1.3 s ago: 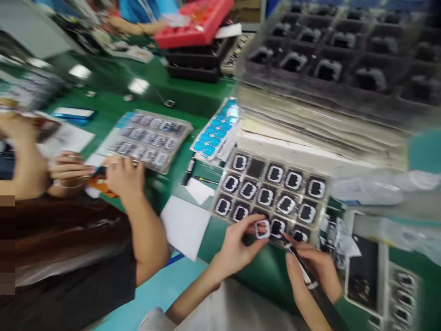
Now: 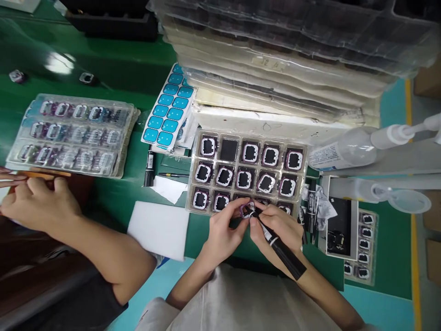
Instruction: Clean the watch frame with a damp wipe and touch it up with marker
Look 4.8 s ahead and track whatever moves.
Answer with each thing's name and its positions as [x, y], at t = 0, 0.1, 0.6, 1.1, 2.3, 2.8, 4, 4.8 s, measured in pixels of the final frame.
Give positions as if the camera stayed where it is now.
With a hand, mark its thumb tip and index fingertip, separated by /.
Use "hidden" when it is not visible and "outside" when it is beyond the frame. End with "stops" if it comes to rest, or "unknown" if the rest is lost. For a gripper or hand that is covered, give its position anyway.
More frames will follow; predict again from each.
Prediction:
purple and white watch frame: [247, 210] [247, 210] [245, 209] [240, 215] [237, 234] [237, 234] [240, 233] [242, 248]
black marker pen: [281, 248] [280, 247] [286, 247] [274, 268] [267, 269] stops
small white wipe: hidden hidden hidden [296, 239] [291, 251] [407, 234] [379, 190] [377, 193]
left hand: [246, 215]/[249, 201] [246, 216]/[248, 201] [250, 217]/[246, 199] [252, 226]/[239, 206] [250, 241]/[230, 225] [250, 241]/[235, 226] [250, 241]/[238, 224] [251, 265]/[243, 235]
right hand: [253, 217]/[253, 227] [254, 218]/[254, 228] [254, 219]/[256, 227] [268, 250]/[261, 252] [301, 263]/[293, 261] [408, 248]/[409, 233] [382, 209]/[378, 187] [385, 208]/[381, 190]

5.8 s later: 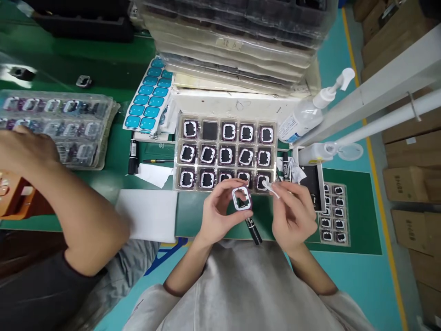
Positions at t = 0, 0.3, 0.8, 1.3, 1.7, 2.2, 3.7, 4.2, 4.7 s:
purple and white watch frame: [241, 198] [244, 196] [242, 202] [256, 221] [256, 220] [255, 227] [262, 234] [253, 231] [251, 231]
small white wipe: [270, 188] [255, 203] [272, 189] [264, 186] [257, 185] [260, 188] [265, 197] [261, 198] [265, 201]
left hand: [255, 214]/[243, 188] [254, 202]/[243, 186] [259, 215]/[242, 194] [267, 241]/[257, 212] [266, 237]/[257, 211] [263, 242]/[261, 220] [270, 251]/[269, 228] [264, 260]/[255, 220] [262, 266]/[252, 222]
right hand: [277, 195]/[274, 185] [257, 208]/[254, 200] [274, 195]/[275, 188] [266, 196]/[269, 182] [259, 199]/[257, 182] [260, 194]/[252, 189] [268, 195]/[264, 190] [265, 206]/[264, 198] [269, 212]/[261, 212]

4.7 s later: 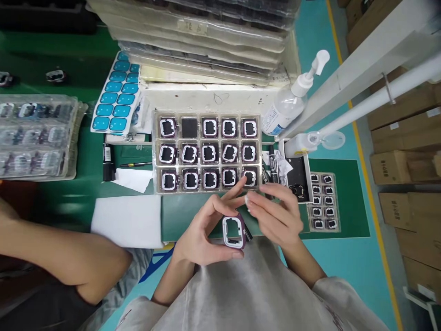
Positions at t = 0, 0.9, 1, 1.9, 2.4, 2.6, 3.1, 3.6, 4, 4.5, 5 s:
purple and white watch frame: [233, 232] [235, 231] [237, 230] [237, 229] [236, 229] [238, 219] [239, 198] [243, 196] stops
small white wipe: [247, 199] [241, 203] [247, 190] [246, 189] [254, 189] [265, 189] [259, 203] [253, 201] [245, 194] stops
left hand: [245, 267]/[232, 222] [247, 259]/[234, 220] [248, 259]/[235, 220] [250, 258]/[238, 219] [249, 251]/[239, 219] [251, 237]/[241, 210] [251, 208]/[238, 189] [251, 205]/[241, 187] [248, 205]/[238, 188] stops
right hand: [252, 209]/[242, 210] [246, 209]/[235, 210] [248, 207]/[237, 207] [244, 210]/[238, 208] [256, 204]/[244, 200] [271, 195]/[261, 193] [263, 198]/[259, 188] [257, 210]/[251, 201] [253, 208]/[245, 195] [247, 210]/[243, 200] [250, 211]/[242, 196]

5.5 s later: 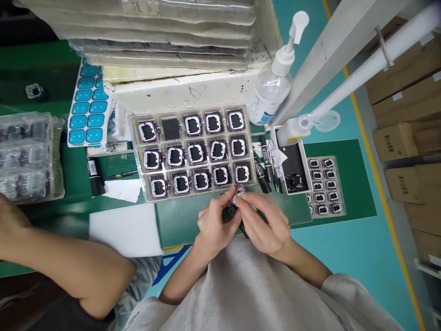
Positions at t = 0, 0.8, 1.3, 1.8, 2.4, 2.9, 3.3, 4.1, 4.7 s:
purple and white watch frame: [238, 195] [238, 195] [238, 193] [240, 194] [240, 195] [231, 191] [230, 191] [225, 194] [225, 194]
small white wipe: [239, 193] [240, 193] [239, 191] [240, 195] [259, 195] [250, 201] [252, 200] [309, 122] [309, 121]
left hand: [240, 205]/[233, 191] [241, 206]/[233, 192] [240, 204]/[232, 189] [245, 205]/[231, 188] [254, 207]/[233, 187] [246, 199]/[226, 183] [246, 198]/[225, 182] [234, 200]/[219, 187] [233, 201]/[219, 187]
right hand: [246, 211]/[235, 198] [244, 213]/[234, 199] [243, 211]/[230, 196] [247, 208]/[241, 198] [261, 192]/[262, 181] [255, 195]/[250, 189] [251, 195]/[253, 190] [315, 121]/[303, 122] [321, 121]/[304, 123]

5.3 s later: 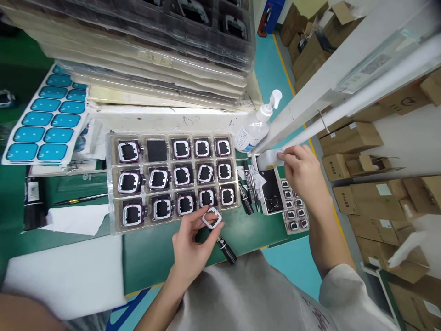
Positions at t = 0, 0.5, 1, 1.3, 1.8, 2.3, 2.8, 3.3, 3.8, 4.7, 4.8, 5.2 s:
purple and white watch frame: [212, 218] [209, 217] [218, 216] [221, 211] [223, 209] stops
small white wipe: [280, 155] [299, 164] [279, 187] [263, 207] [253, 220] [253, 212] [251, 212] [256, 207] [259, 211] [255, 209] [256, 209] [243, 219]
left hand: [220, 224]/[207, 209] [218, 223]/[203, 209] [226, 222]/[213, 207] [231, 218]/[217, 203] [235, 217]/[219, 201] stops
right hand: [285, 157]/[274, 158] [302, 160]/[298, 153] [275, 180]/[272, 181] [254, 201]/[258, 200] [240, 214]/[235, 211] [241, 208]/[237, 205] [241, 212]/[239, 205] [246, 206]/[245, 199] [248, 206]/[244, 206] [248, 206]/[243, 204] [246, 206]/[244, 201] [236, 214]/[231, 211]

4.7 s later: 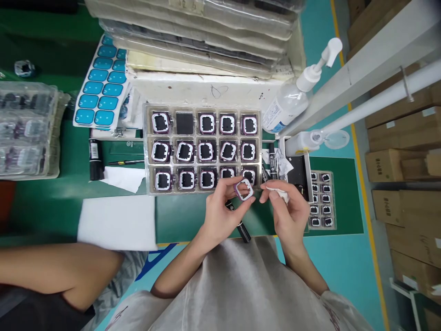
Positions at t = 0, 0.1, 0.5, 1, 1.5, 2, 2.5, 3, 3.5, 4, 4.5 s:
purple and white watch frame: [244, 189] [245, 189] [245, 190] [244, 191] [246, 190] [246, 189] [247, 188] [244, 192] [234, 193] [213, 197] [220, 197]
small white wipe: [279, 194] [280, 195] [263, 202] [251, 200] [251, 201] [251, 197] [252, 196] [258, 198] [271, 199] [275, 207] [280, 205]
left hand: [254, 198]/[242, 180] [254, 198]/[242, 180] [252, 199]/[243, 181] [250, 200]/[241, 184] [249, 200]/[241, 183] [247, 200]/[242, 184] [246, 200]/[241, 186] [253, 201]/[239, 184] [246, 203]/[228, 186] [228, 202]/[206, 191] [233, 202]/[212, 190]
right hand: [271, 190]/[266, 187] [269, 189]/[267, 183] [257, 196]/[253, 192] [253, 197]/[246, 189] [253, 202]/[250, 191] [250, 205]/[245, 189] [250, 207]/[244, 193] [261, 201]/[254, 189] [263, 196]/[269, 200] [265, 205]/[274, 211] [274, 208]/[290, 202]

